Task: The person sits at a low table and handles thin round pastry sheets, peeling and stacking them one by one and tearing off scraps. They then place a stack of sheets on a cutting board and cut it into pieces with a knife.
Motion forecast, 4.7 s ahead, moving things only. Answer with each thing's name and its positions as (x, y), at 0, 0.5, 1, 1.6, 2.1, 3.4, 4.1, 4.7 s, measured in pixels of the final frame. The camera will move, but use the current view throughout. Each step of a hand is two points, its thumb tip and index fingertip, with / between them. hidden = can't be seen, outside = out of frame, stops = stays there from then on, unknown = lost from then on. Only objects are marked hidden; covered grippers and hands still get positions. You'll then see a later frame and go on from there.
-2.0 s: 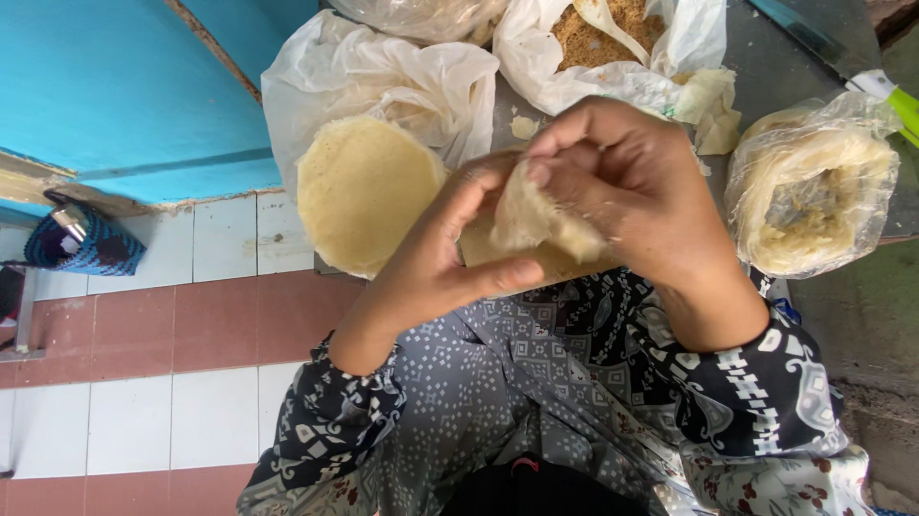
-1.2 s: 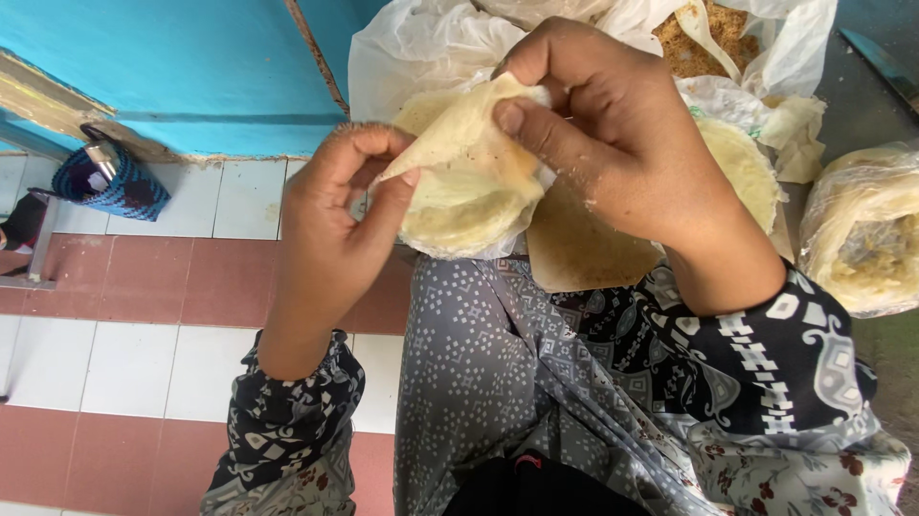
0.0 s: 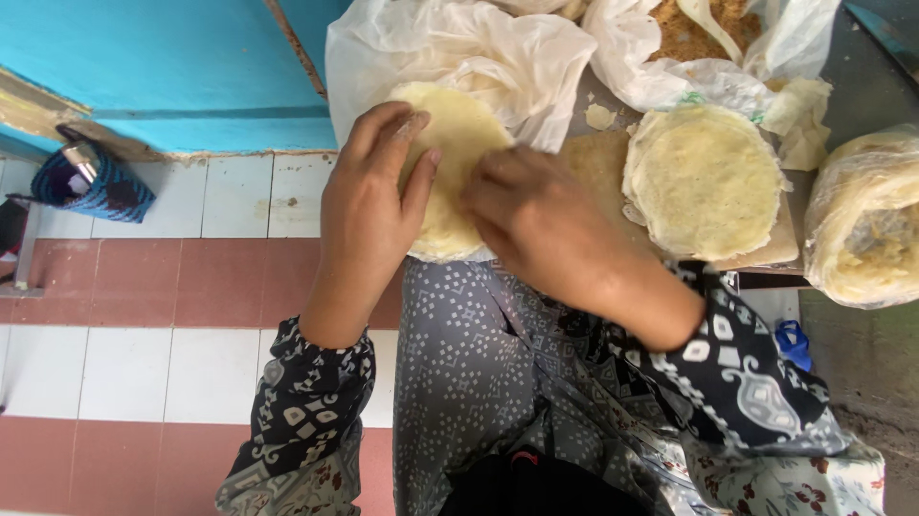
thin round pastry sheet: (448, 161) (428, 179) stops
thin round pastry sheet: (704, 181) (723, 168) (692, 188) (679, 220) (697, 214) (681, 220) (680, 240) (706, 230)
left hand: (427, 151)/(415, 117) (542, 217)/(539, 192) (568, 196)/(598, 186) (568, 204)/(604, 200) (624, 237)/(628, 225) (594, 223)/(602, 211) (574, 212)/(586, 210) (634, 270)/(612, 207)
right hand: (484, 209)/(475, 189) (665, 230)/(675, 220) (617, 227)/(614, 215) (632, 227)/(644, 221) (649, 221)/(649, 218) (635, 232)/(645, 222) (672, 215)/(679, 206) (683, 210)/(700, 183)

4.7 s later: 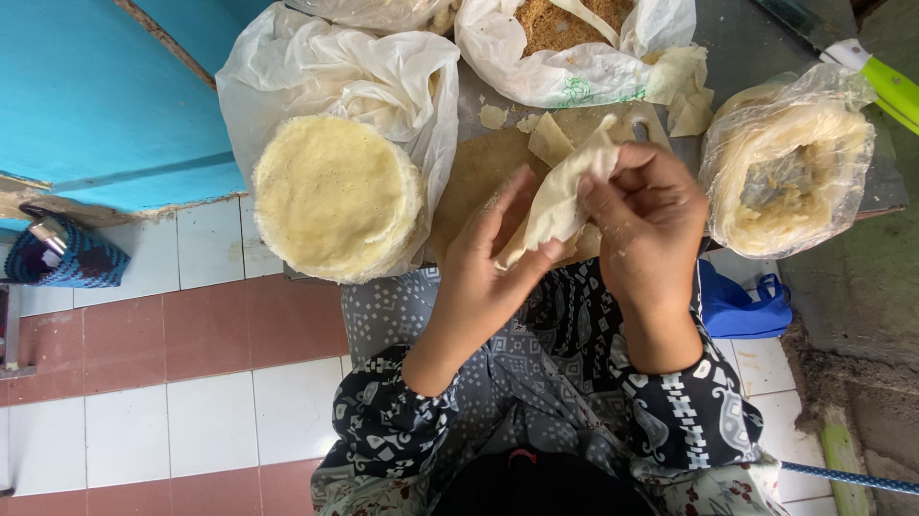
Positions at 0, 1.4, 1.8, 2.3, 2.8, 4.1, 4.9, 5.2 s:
thin round pastry sheet: (560, 198) (513, 193) (510, 187) (527, 213) (530, 229) (317, 234) (343, 166) (363, 174)
left hand: (544, 248)/(516, 191) (510, 230)/(512, 215) (504, 225)/(513, 217) (464, 212)/(485, 206) (483, 212)/(498, 199) (276, 166)/(286, 153) (266, 134)/(252, 134) (333, 152)/(310, 117)
right hand: (579, 182)/(588, 153) (539, 234)/(547, 207) (520, 245)/(533, 217) (584, 200)/(595, 185) (561, 201)/(552, 189) (378, 227)/(353, 192) (389, 131)/(355, 95) (391, 131)/(358, 93)

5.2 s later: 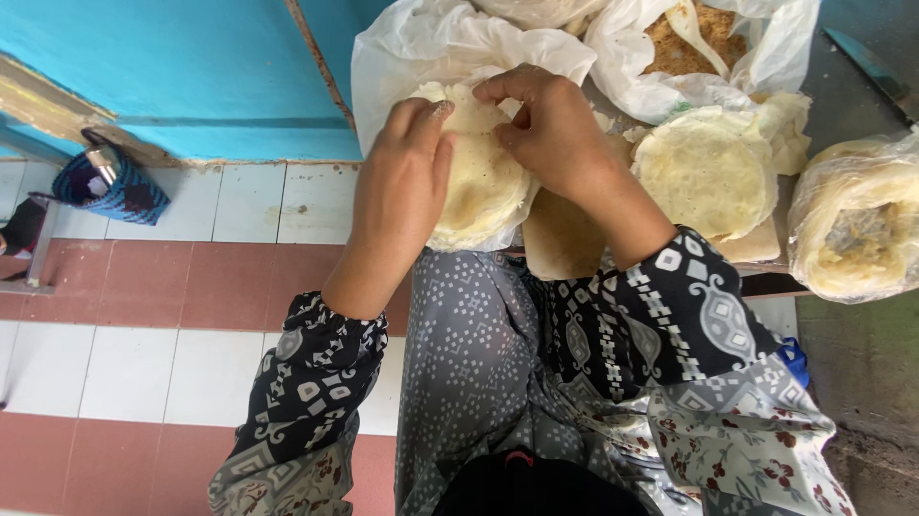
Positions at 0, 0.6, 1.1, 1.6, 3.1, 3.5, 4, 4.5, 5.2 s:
thin round pastry sheet: (474, 165) (445, 174) stops
thin round pastry sheet: (704, 172) (711, 166) (646, 211) (583, 220) (588, 218) (588, 238) (589, 253) (600, 258) (614, 259)
left hand: (449, 140)/(436, 105) (564, 202)/(561, 168) (631, 242)/(613, 187) (543, 214)/(550, 195) (571, 277)/(571, 266) (554, 299)/(570, 300) (522, 294)/(530, 282) (554, 311)/(561, 298) (591, 325)/(586, 309)
right hand: (503, 131)/(484, 92) (667, 205)/(676, 202) (656, 224)/(656, 213) (624, 295)/(629, 265) (588, 277)/(593, 251) (577, 311)/(577, 277) (590, 334)/(588, 311) (582, 318)/(595, 294) (596, 303)/(595, 292)

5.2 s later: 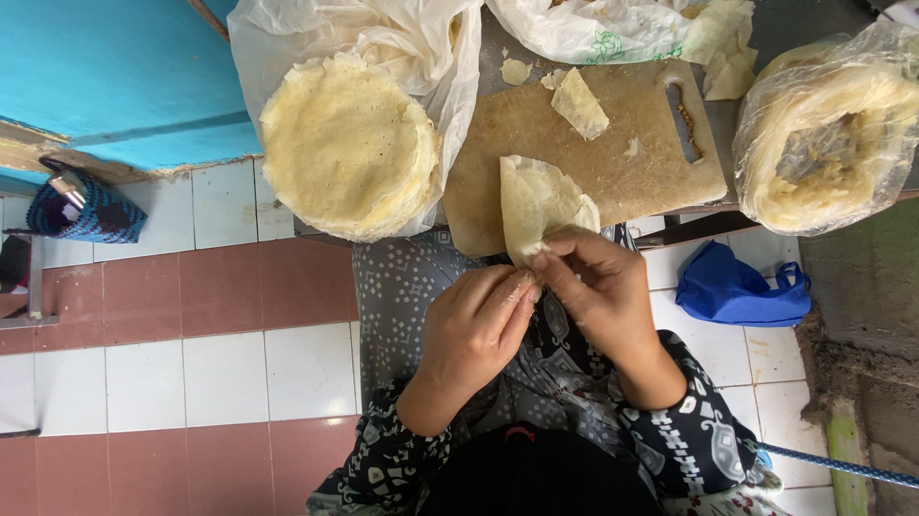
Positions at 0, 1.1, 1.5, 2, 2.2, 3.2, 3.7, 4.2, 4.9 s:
thin round pastry sheet: (543, 212) (502, 200) (508, 210) (536, 193) (540, 183) (504, 191) (506, 226) (518, 236) (510, 233)
left hand: (532, 288)/(524, 272) (502, 246)/(490, 207) (513, 261)/(499, 206) (541, 221)/(523, 178) (541, 225)/(532, 175) (536, 244)/(525, 210) (518, 249)/(498, 214) (509, 252)/(505, 220) (504, 246)/(497, 225)
right hand: (539, 262)/(538, 251) (579, 205)/(587, 210) (598, 206)/(609, 185) (630, 208)/(629, 186) (635, 247)/(632, 264) (554, 246)/(552, 234) (550, 254)/(555, 233) (557, 235)/(555, 224) (539, 250)/(549, 208)

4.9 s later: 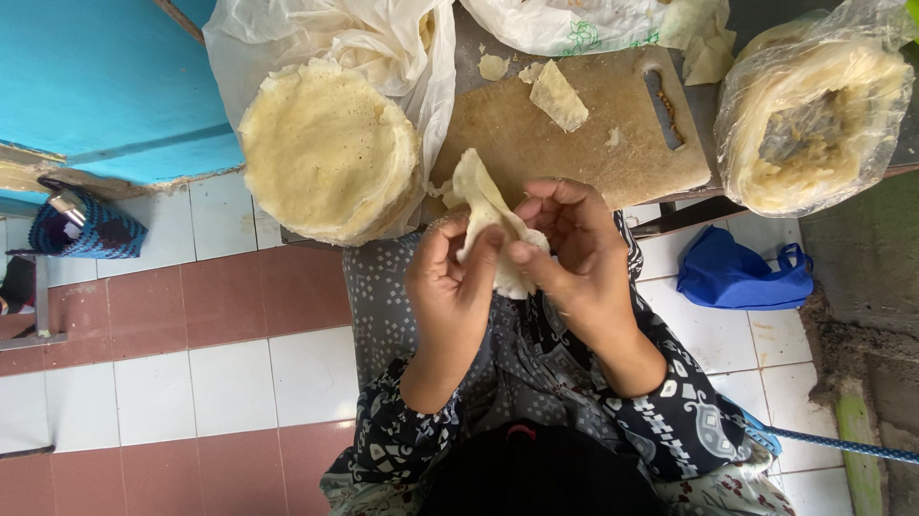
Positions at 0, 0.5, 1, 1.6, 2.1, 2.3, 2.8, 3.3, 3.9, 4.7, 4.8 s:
thin round pastry sheet: (495, 226) (506, 259) (501, 259) (371, 285) (260, 241) (243, 167) (323, 117) (313, 120) (297, 130) stops
thin round pastry sheet: hidden hidden hidden (579, 230) (549, 91) (566, 63) (566, 63) (566, 63) (564, 91) (456, 228) (430, 227)
left hand: (490, 240)/(482, 219) (465, 251)/(457, 224) (442, 240)/(455, 225) (256, 320)/(271, 288) (234, 205)/(239, 183) (261, 132)/(277, 103) (253, 99)/(265, 105) (263, 116)/(241, 104) (392, 188)/(343, 115) (474, 261)/(475, 146) (421, 242)/(440, 173)
right hand: (525, 242)/(533, 199) (564, 210)/(558, 198) (530, 229)/(527, 216) (667, 181)/(651, 166) (523, 152)/(521, 92) (395, 170)/(359, 104) (369, 78)/(360, 67) (365, 81)/(353, 63) (558, 178)/(558, 149) (477, 181)/(434, 132) (447, 176)/(391, 120)

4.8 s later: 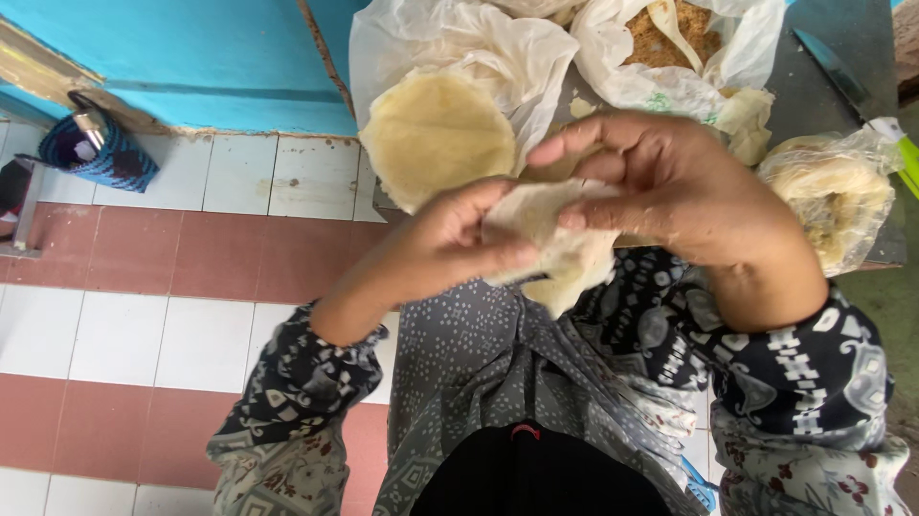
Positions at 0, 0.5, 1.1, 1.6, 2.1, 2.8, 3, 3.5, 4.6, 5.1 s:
thin round pastry sheet: (553, 241) (434, 82) (301, 72) (400, 222) (384, 216) outside (433, 103) (436, 135) (446, 158) (446, 158)
bunch of torn pastry scraps: (744, 125) (744, 125) (744, 125) (744, 125) (744, 125) (744, 125) (744, 125) (744, 125) (730, 144) (751, 102)
left hand: (530, 250)/(544, 202) (414, 130)/(421, 114) (278, 57)/(286, 38) (397, 191)/(413, 139) (380, 193)/(388, 130) (355, 33)/(346, 23) (419, 153)/(421, 142) (417, 200)/(420, 186) (466, 173)/(471, 124) (477, 154)/(484, 114)
right hand: (570, 208)/(540, 160) (492, 103)/(477, 105) (484, 22)/(467, 12) (456, 86)/(455, 72) (442, 88)/(425, 43) unknown

